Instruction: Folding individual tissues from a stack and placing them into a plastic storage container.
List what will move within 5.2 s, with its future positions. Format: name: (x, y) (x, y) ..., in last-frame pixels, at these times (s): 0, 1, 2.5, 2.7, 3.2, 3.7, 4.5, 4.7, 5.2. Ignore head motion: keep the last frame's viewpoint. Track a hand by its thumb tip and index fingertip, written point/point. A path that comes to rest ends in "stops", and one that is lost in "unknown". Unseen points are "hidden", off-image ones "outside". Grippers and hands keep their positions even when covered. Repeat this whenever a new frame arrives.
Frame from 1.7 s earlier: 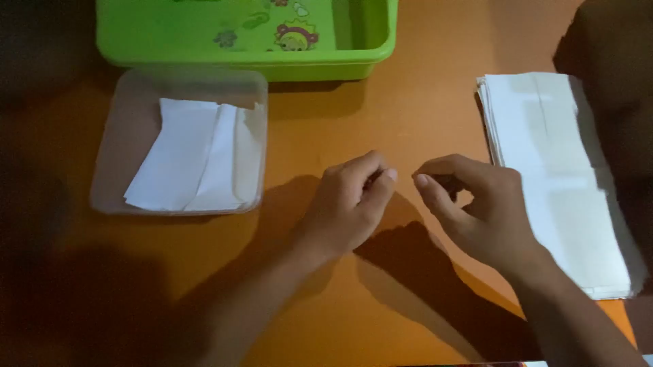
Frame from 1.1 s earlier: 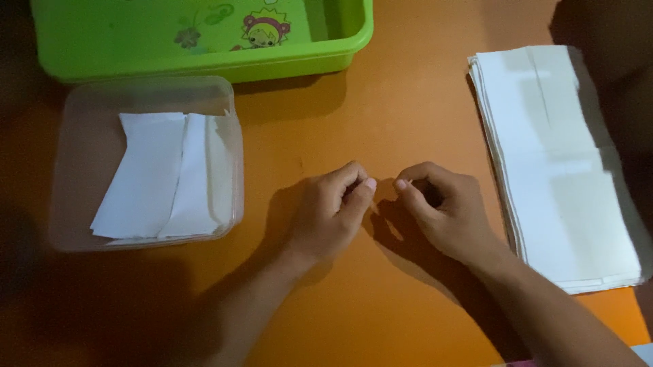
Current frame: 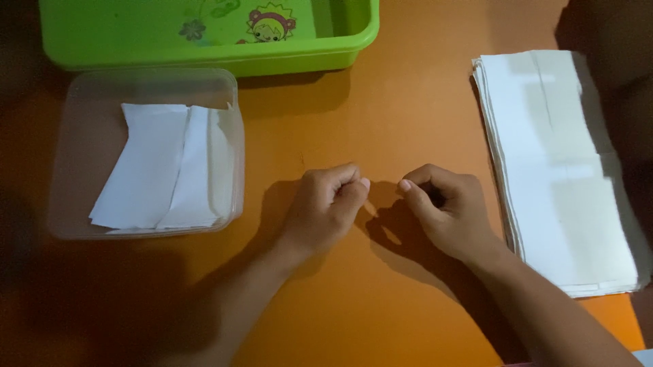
white paper tissue: (556, 165) (556, 165) (556, 165) (556, 165) (556, 165) (557, 164) (570, 156) (572, 154) (582, 152)
left hand: (364, 181)/(347, 207) (365, 191)/(346, 215) (534, 188)/(529, 181) (542, 172)/(543, 168) (525, 166)/(537, 135) (524, 172)/(537, 136) (536, 161)/(545, 152) (539, 159)/(536, 136) (534, 153)/(538, 142)
right hand: (404, 179)/(399, 192) (397, 183)/(393, 196) outside/(644, 132) outside/(650, 124) (601, 152)/(625, 115) (585, 161)/(617, 117) (604, 152)/(639, 127) (606, 150)/(643, 124) (633, 148)/(649, 128)

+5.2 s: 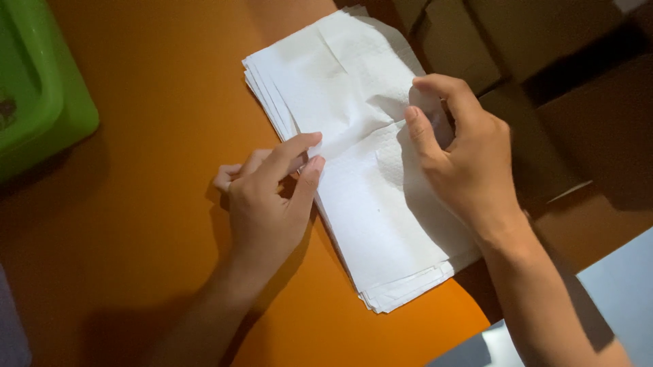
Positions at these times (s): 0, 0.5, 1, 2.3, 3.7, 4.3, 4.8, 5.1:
white paper tissue: (369, 136) (362, 134) (339, 138) (172, 270) (164, 262) (170, 265) (184, 257) (173, 298)
left hand: (316, 160)/(320, 144) (309, 161)/(307, 136) (276, 174)/(274, 135) (132, 315)/(125, 242) (93, 286)/(100, 239) (115, 283)/(119, 267) (120, 286)/(136, 278) (88, 289)/(115, 284)
right hand: (413, 113)/(419, 86) (411, 111)/(408, 95) (397, 112)/(394, 94) (219, 230)/(208, 186) (217, 223)/(215, 212) (214, 235)/(208, 204) (245, 217)/(231, 215) (234, 226)/(213, 245)

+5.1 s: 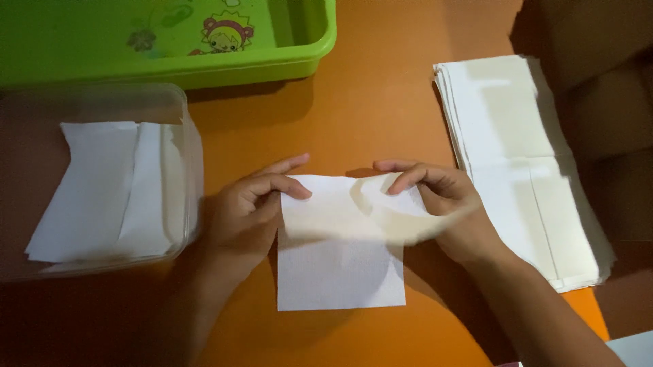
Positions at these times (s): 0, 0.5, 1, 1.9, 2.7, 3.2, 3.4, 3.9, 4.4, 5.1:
white paper tissue: (345, 224) (346, 243) (349, 240) (354, 242) (355, 242) (350, 238) (348, 239) (353, 239) (362, 237) (359, 237)
left hand: (277, 193)/(307, 195) (281, 180)/(300, 164) (298, 182)/(293, 155) (286, 190)/(292, 187) (282, 199)/(294, 184) (285, 196)/(291, 180) (288, 198)/(290, 179) (281, 198)/(293, 187) stops
right hand: (406, 186)/(391, 194) (417, 193)/(393, 169) (396, 180)/(399, 156) (365, 200)/(354, 171) (351, 217)/(354, 179) (345, 219)/(348, 181) (319, 245)/(319, 203) (336, 232)/(336, 198) (372, 197)/(379, 169) (353, 218)/(354, 182)

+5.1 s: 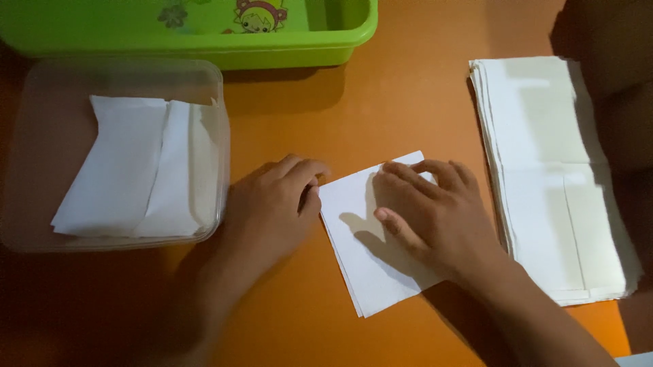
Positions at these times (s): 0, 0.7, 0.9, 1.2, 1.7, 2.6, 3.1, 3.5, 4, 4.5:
white paper tissue: (386, 232) (385, 238) (381, 239) (375, 245) (370, 198) (364, 194) (382, 190) (376, 189) (379, 187) (367, 201)
left hand: (309, 188)/(322, 180) (310, 199)/(323, 177) (328, 195)/(328, 181) (348, 198)/(355, 171) (315, 164)/(314, 157) (304, 158)/(294, 146) (302, 172)/(315, 165) (306, 169)/(319, 147) (296, 167)/(322, 164) (315, 159)/(313, 155)
right hand: (381, 212)/(383, 176) (404, 181)/(403, 178) (400, 187)/(391, 175) (393, 206)/(385, 187) (474, 148)/(436, 143) (433, 179)/(428, 150) (431, 180)/(426, 165) (443, 177)/(426, 174) (458, 174)/(440, 176) (456, 186)/(441, 195)

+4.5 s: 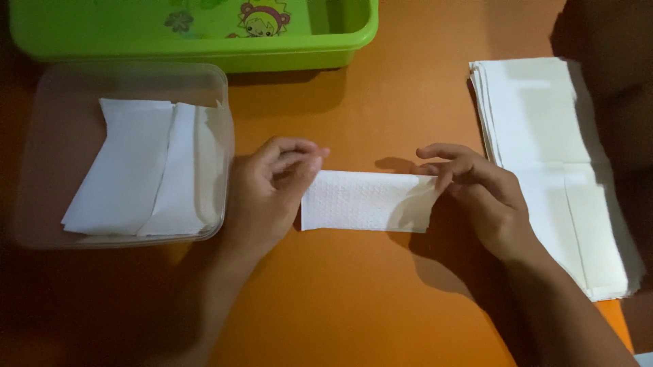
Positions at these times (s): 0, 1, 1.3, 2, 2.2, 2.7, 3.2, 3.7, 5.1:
white paper tissue: (368, 201) (372, 219) (383, 227) (377, 227) (375, 227) stops
left hand: (317, 160)/(315, 156) (349, 201)/(354, 193) (356, 221)/(365, 205) (325, 220)/(316, 222) (326, 231)/(312, 230) (325, 246)/(310, 243) (321, 245)/(304, 246) stops
right hand: (456, 187)/(442, 195) (425, 179)/(426, 153) (426, 176)/(432, 143) (406, 186)/(397, 165) (368, 241)/(353, 215) (357, 257)/(342, 220) (390, 201)/(384, 175) (382, 215)/(377, 177) (369, 258)/(367, 220)

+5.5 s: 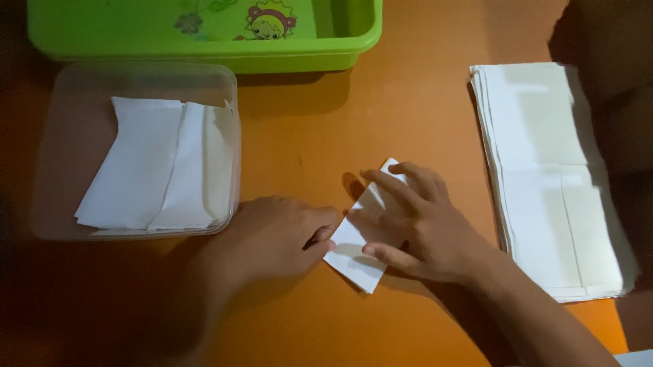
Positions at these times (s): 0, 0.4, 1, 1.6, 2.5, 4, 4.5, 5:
white paper tissue: (374, 224) (375, 224) (375, 224) (386, 235) (356, 242) (88, 141) (94, 152) (104, 161)
left hand: (326, 244)/(310, 243) (324, 243)/(308, 243) (335, 241)/(329, 221) (347, 251)/(340, 220) (315, 303)/(325, 251) (77, 201)/(59, 168) (105, 201)/(86, 209) (129, 212)/(125, 223)
right hand: (371, 249)/(351, 212) (392, 200)/(373, 182) (393, 189)/(396, 162) (395, 196)/(393, 162) (373, 203)/(380, 144) (103, 71)/(66, 24) (112, 94)/(71, 56) (128, 106)/(75, 80)

